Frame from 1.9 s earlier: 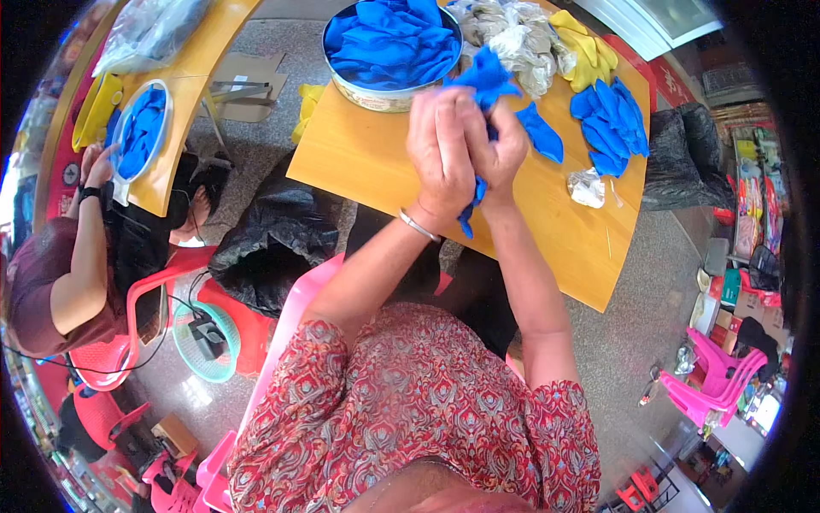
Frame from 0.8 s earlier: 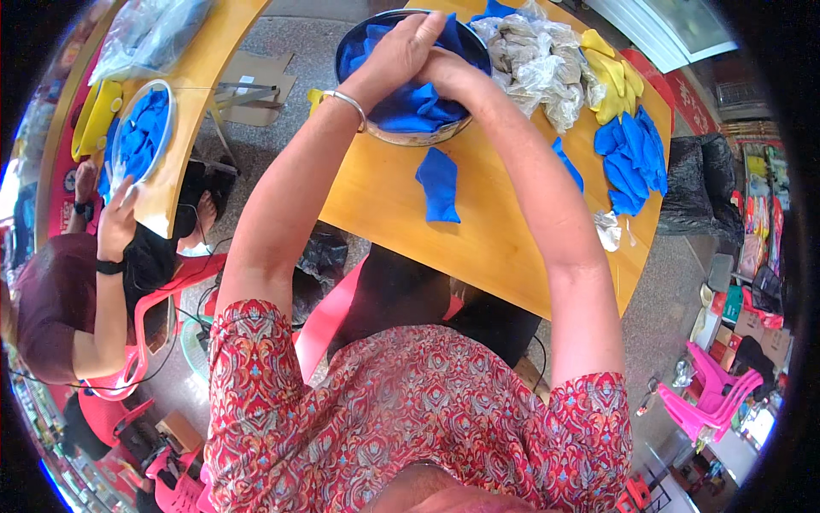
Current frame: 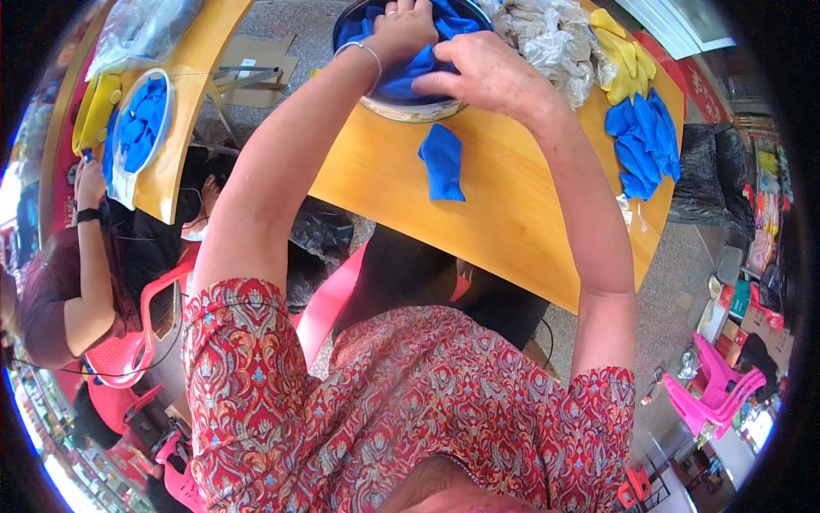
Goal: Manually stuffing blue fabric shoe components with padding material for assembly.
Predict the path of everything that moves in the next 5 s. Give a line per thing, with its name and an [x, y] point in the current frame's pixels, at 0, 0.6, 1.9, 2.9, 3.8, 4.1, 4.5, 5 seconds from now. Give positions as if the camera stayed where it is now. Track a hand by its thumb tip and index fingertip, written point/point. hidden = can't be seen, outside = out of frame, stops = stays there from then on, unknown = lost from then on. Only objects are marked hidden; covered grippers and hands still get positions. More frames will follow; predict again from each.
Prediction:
bunch of blue fabric pieces: [416, 58] [444, 18] [428, 55] [419, 41] [405, 38] stops
left hand: [429, 27]/[424, 12] [430, 19]/outside [414, 49]/[413, 37] [383, 67]/[373, 64] [263, 74]/[261, 69] [299, 138]/[288, 133] [306, 135]/[299, 133] [319, 142]/[315, 133]
right hand: [416, 91]/[444, 76] [411, 88]/[417, 71] [440, 7]/[449, 7] [455, 11]/[455, 15] outside [641, 136]/[636, 122] [673, 194]/[676, 186] [718, 244]/[725, 234]

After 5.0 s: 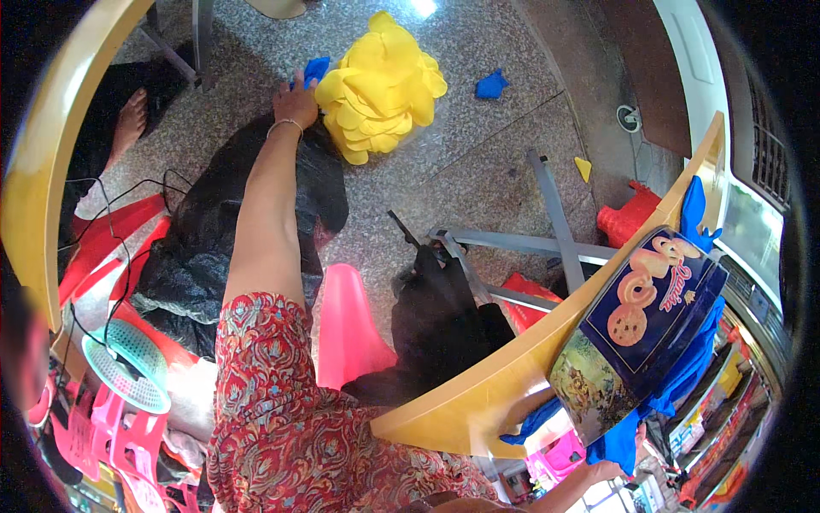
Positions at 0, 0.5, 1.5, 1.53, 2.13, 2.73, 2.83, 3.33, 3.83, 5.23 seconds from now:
bunch of blue fabric pieces: [679, 359] [679, 359] [654, 298] [655, 296] [655, 286] [658, 301] [659, 284] [636, 264] [652, 334] [648, 416]
blue fabric shoe piece: [315, 71] [281, 60] hidden hidden hidden hidden hidden hidden hidden hidden
left hand: [303, 99]/[303, 83] [284, 97]/[267, 77] [629, 360]/[640, 316] [629, 366]/[645, 314] [583, 317]/[615, 281] [579, 301]/[619, 269] [578, 301]/[619, 268] [584, 297]/[625, 254] [630, 354]/[684, 341] [529, 437]/[562, 430]
right hand: [624, 442]/[632, 436] [621, 422]/[626, 409] [622, 289]/[636, 268] [619, 286]/[633, 264] [680, 300]/[694, 285] [696, 306]/[702, 284] [678, 288]/[680, 262] [647, 249]/[642, 226] [673, 274]/[682, 266] [599, 387]/[614, 376]

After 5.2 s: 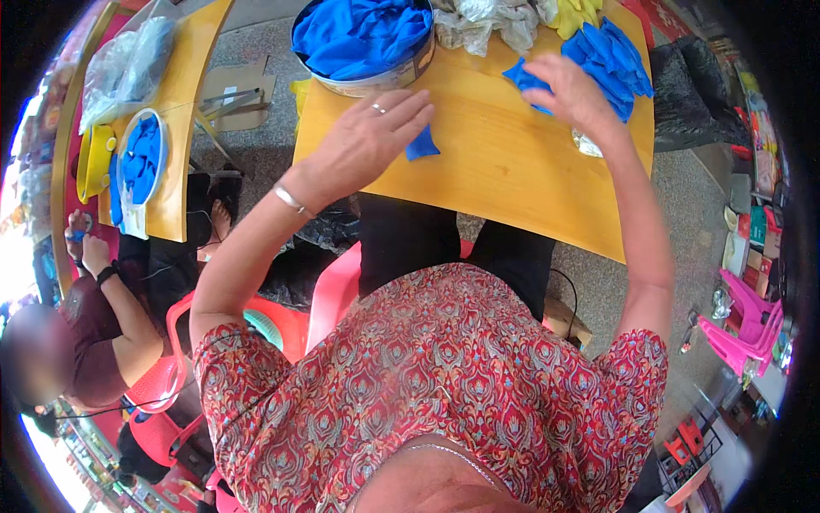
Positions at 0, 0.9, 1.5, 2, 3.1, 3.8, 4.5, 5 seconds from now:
blue fabric shoe piece: [527, 83] [529, 81] [499, 169] [522, 204] [493, 235] [508, 255] [512, 247] [508, 241]
blue fabric shoe piece: [422, 141] outside hidden hidden hidden hidden hidden hidden
left hand: [400, 135]/[422, 111] [381, 34]/[372, 13] [462, 133]/[467, 132] [482, 171]/[489, 169] [466, 190]/[480, 178] [468, 204]/[483, 190] stops
right hand: [526, 90]/[530, 72] [537, 88]/[521, 79] [506, 169]/[489, 150] [525, 164]/[512, 151] [506, 210]/[507, 197] [520, 213]/[519, 197] [497, 232]/[510, 218] [495, 232]/[504, 206]

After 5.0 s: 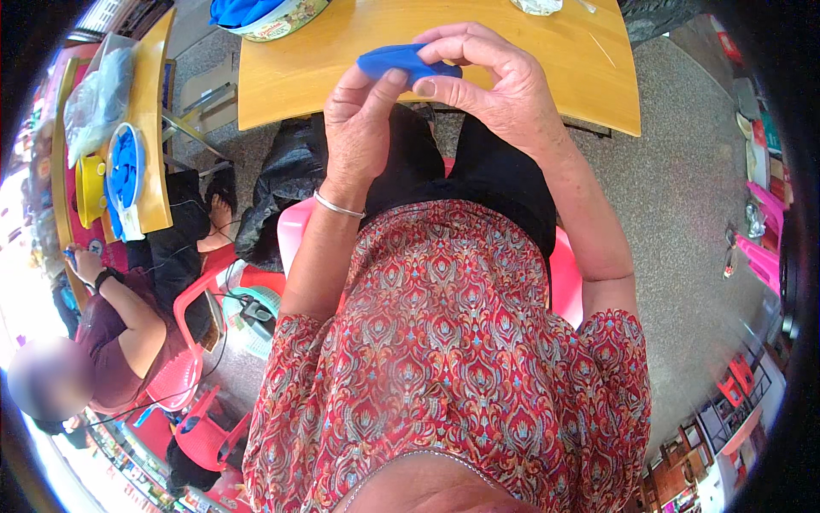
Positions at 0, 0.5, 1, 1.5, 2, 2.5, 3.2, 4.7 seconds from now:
blue fabric shoe piece: [405, 63] [403, 61] [408, 73] [402, 66] [395, 78] [398, 84] [421, 39] [403, 30]
small clear plastic bag of padding: [538, 5] [538, 5] [538, 5] [538, 5] [538, 5] [538, 5] [538, 5] [486, 47]
left hand: [395, 77]/[397, 55] [382, 70]/[391, 58] [379, 66]/[394, 64] [381, 68]/[399, 53] [368, 66]/[399, 59] [366, 59]/[393, 55] [414, 35]/[397, 17] [496, 91]/[469, 33]
right hand: [423, 88]/[422, 57] [423, 95]/[423, 71] [430, 83]/[421, 60] [421, 101]/[414, 52] [424, 106]/[412, 71] [428, 106]/[426, 86] outside [517, 7]/outside

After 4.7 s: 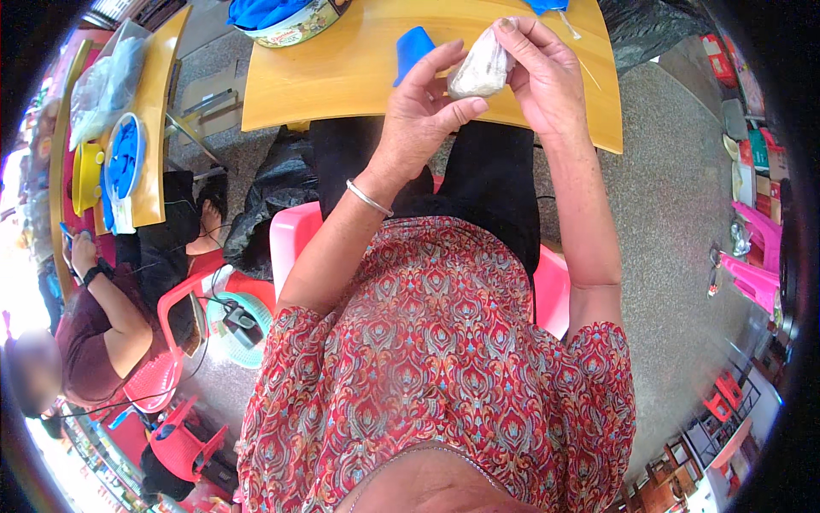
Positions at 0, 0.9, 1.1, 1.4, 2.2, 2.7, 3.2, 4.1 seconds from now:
small clear plastic bag of padding: [480, 67] [458, 70] [458, 71] [458, 68] [439, 58] [448, 64] [455, 84] [467, 95]
left hand: [487, 106]/[466, 53] [438, 77]/[446, 72] [433, 79]/[444, 67] [435, 77]/[438, 62] [413, 64]/[410, 48] [418, 72]/[405, 48] [436, 74]/[421, 49] [440, 79]/[446, 70]
right hand: [511, 30]/[503, 24] [505, 48]/[498, 25] [498, 47]/[491, 27] [480, 63]/[474, 48] [490, 50]/[481, 39] [498, 43]/[486, 38] [467, 66]/[462, 58] [482, 72]/[471, 64]

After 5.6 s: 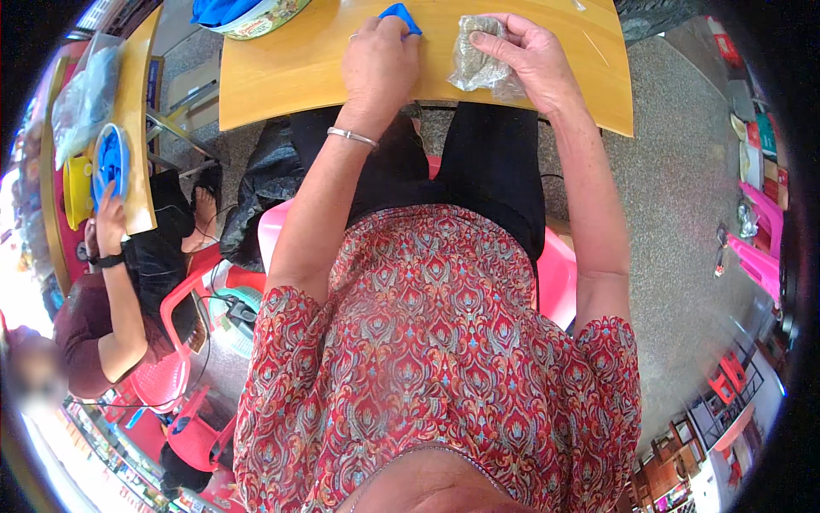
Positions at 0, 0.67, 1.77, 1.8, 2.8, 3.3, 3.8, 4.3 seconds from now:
blue fabric shoe piece: [400, 21] [430, 37] [453, 34] [453, 33] [440, 18] [449, 31] [442, 33] [417, 32]
small clear plastic bag of padding: [484, 56] [461, 61] [474, 54] [474, 52] [479, 56] [489, 58] [491, 46] hidden
left hand: [419, 37]/[403, 35] [426, 37]/[425, 33] [443, 51]/[443, 46] [444, 49]/[445, 44] [448, 52]/[447, 43] [457, 57]/[446, 45] [445, 44]/[453, 32] [435, 50]/[426, 7]
right hand: [477, 40]/[471, 24] [447, 54]/[441, 36] [458, 51]/[466, 22] [458, 52]/[466, 22] [461, 55]/[456, 37] [470, 47]/[465, 28] [466, 41]/[477, 30] [451, 65]/[443, 47]

